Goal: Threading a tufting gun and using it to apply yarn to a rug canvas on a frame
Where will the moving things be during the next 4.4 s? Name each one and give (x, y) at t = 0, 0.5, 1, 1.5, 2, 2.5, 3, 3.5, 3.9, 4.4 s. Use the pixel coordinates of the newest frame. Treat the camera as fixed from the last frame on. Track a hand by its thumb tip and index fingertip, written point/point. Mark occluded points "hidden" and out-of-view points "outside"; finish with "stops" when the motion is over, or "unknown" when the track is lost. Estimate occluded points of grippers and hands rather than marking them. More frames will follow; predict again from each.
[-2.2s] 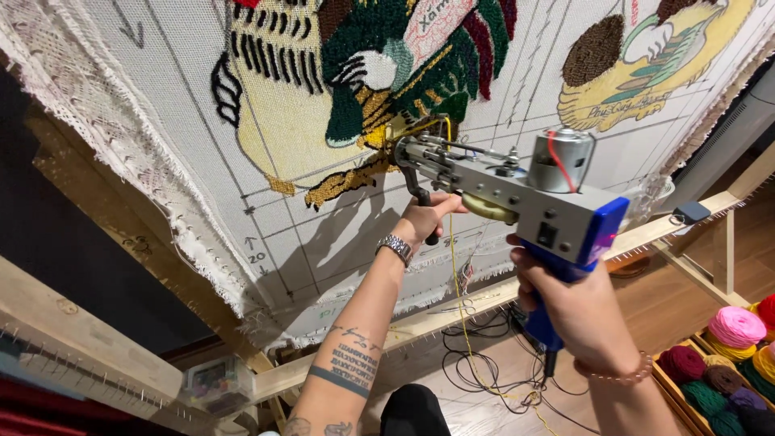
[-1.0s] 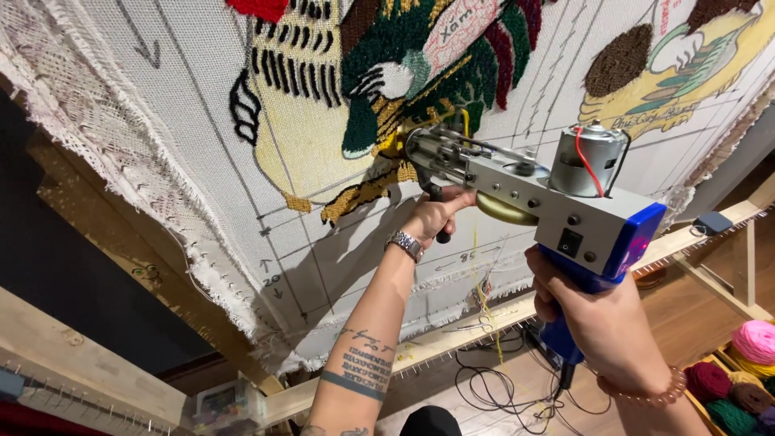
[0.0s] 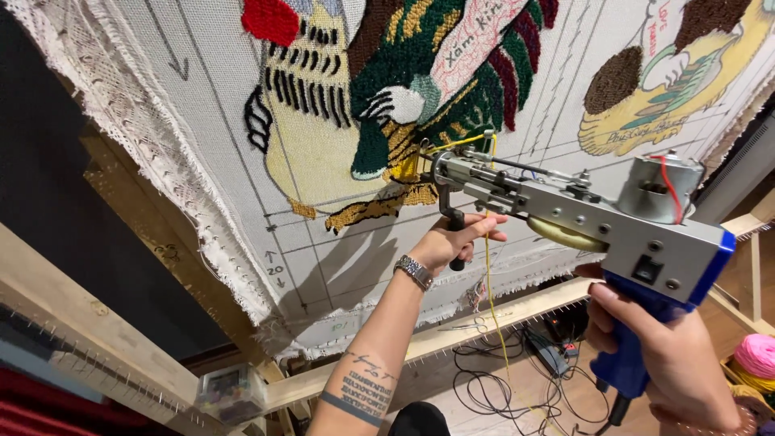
blue and silver tufting gun: (618, 230) (654, 245) (609, 249) (573, 230) (524, 218) (524, 214) (534, 201) (544, 196) (609, 221) (712, 265)
yellow yarn strand: (488, 254) (510, 260) (491, 276) (481, 263) (466, 250) (462, 248) (466, 234) (479, 246) (491, 256) (532, 272)
left hand: (493, 219)/(505, 221) (516, 231)/(525, 229) (502, 249)/(508, 252) (488, 228)/(491, 231) (465, 209)/(463, 212) (463, 203)/(463, 205) (467, 192)/(469, 195) (465, 187)/(470, 193) (488, 229)/(498, 217) (544, 242)/(552, 241)
right hand: (597, 290)/(598, 294) (632, 308)/(610, 288) (597, 312)/(579, 294) (558, 293)/(546, 277) (510, 272)/(505, 261) (505, 262)/(503, 262) (509, 251)/(508, 249) (514, 246)/(515, 245) (583, 279)/(574, 273) (688, 329)/(667, 320)

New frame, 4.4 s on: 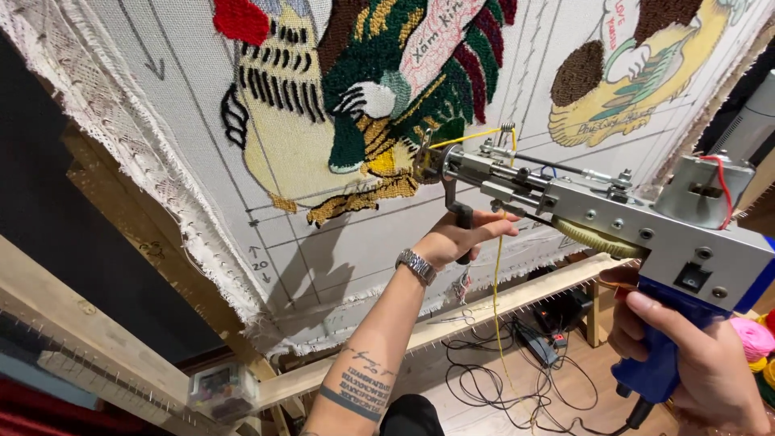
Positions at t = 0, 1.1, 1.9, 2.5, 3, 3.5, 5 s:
blue and silver tufting gun: (654, 237) (535, 221) (497, 239) (513, 238) (551, 254) (570, 262) (560, 236)
yellow yarn strand: (499, 254) (535, 336) (497, 304) (466, 323) (468, 331) (470, 329) (466, 277)
left hand: (508, 225)/(517, 225) (450, 250)/(459, 257) (446, 271)/(450, 272) (445, 272)/(451, 270) (457, 289)/(460, 283) (470, 297)/(471, 300) (463, 228)/(448, 214)
right hand: (632, 296)/(616, 290) outside (772, 218)/(769, 203) (628, 322)/(598, 291) (584, 293)/(579, 306) (589, 300)/(591, 321) (534, 281)/(531, 288)

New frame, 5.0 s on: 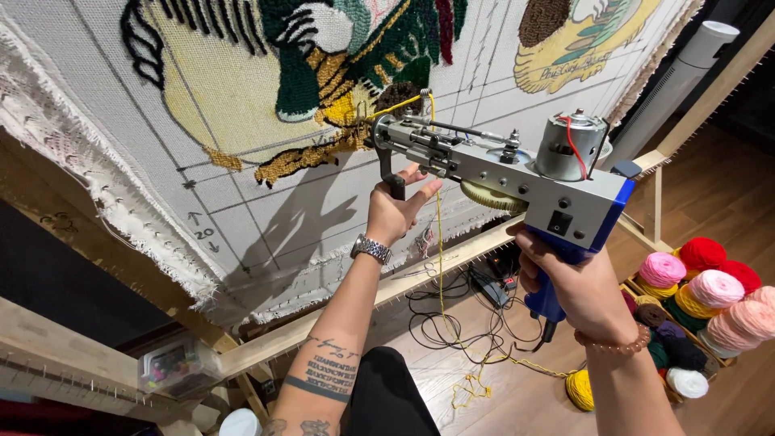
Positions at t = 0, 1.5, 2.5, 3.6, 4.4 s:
blue and silver tufting gun: (539, 189) (459, 165) (473, 141) (574, 165) (589, 187)
yellow yarn strand: (440, 236) (403, 203) (397, 180) (447, 195) (479, 191)
left hand: (436, 184)/(419, 170) (392, 150)/(381, 152) (398, 130)/(399, 132) (447, 160)/(459, 159) (346, 89)/(347, 81)
right hand: (518, 238)/(513, 245) (433, 206)/(436, 208) (444, 180)/(442, 186) (557, 217)/(542, 216) (575, 234)/(567, 225)

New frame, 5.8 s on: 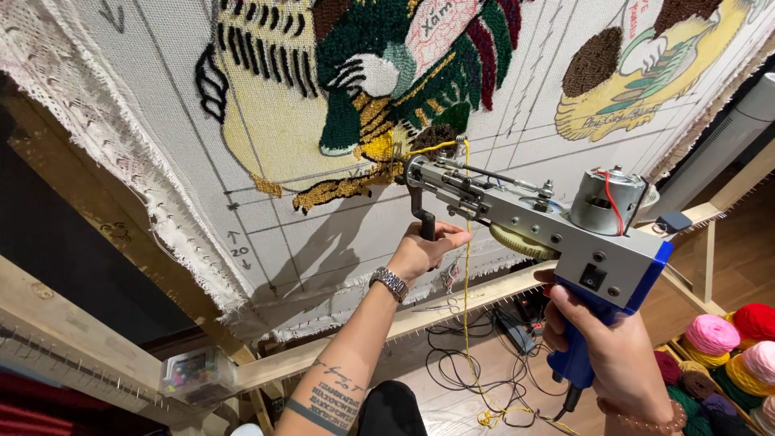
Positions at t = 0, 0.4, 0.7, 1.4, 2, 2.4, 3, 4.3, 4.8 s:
blue and silver tufting gun: (567, 240) (551, 236) (557, 242) (554, 236) (499, 216) (499, 219) (502, 222) (499, 204) (506, 200)
yellow yarn strand: (467, 260) (461, 259) (465, 261) (461, 260) (444, 241) (438, 243) (433, 245) (439, 234) (438, 224)
left hand: (469, 234)/(466, 238) (465, 229)/(463, 233) (469, 234)/(469, 226) (464, 230)/(466, 233) (441, 206)/(442, 206) (441, 206)/(442, 209) (441, 218)/(434, 220) (438, 193)/(436, 192) (438, 192)/(439, 189)
right hand: (556, 291)/(548, 283) (539, 286)/(538, 279) (544, 291)/(542, 287) (541, 289)/(540, 282) (487, 272)/(484, 253) (476, 267)/(477, 262) (480, 265)/(479, 263) (472, 247)/(473, 250) (478, 244)/(473, 246)

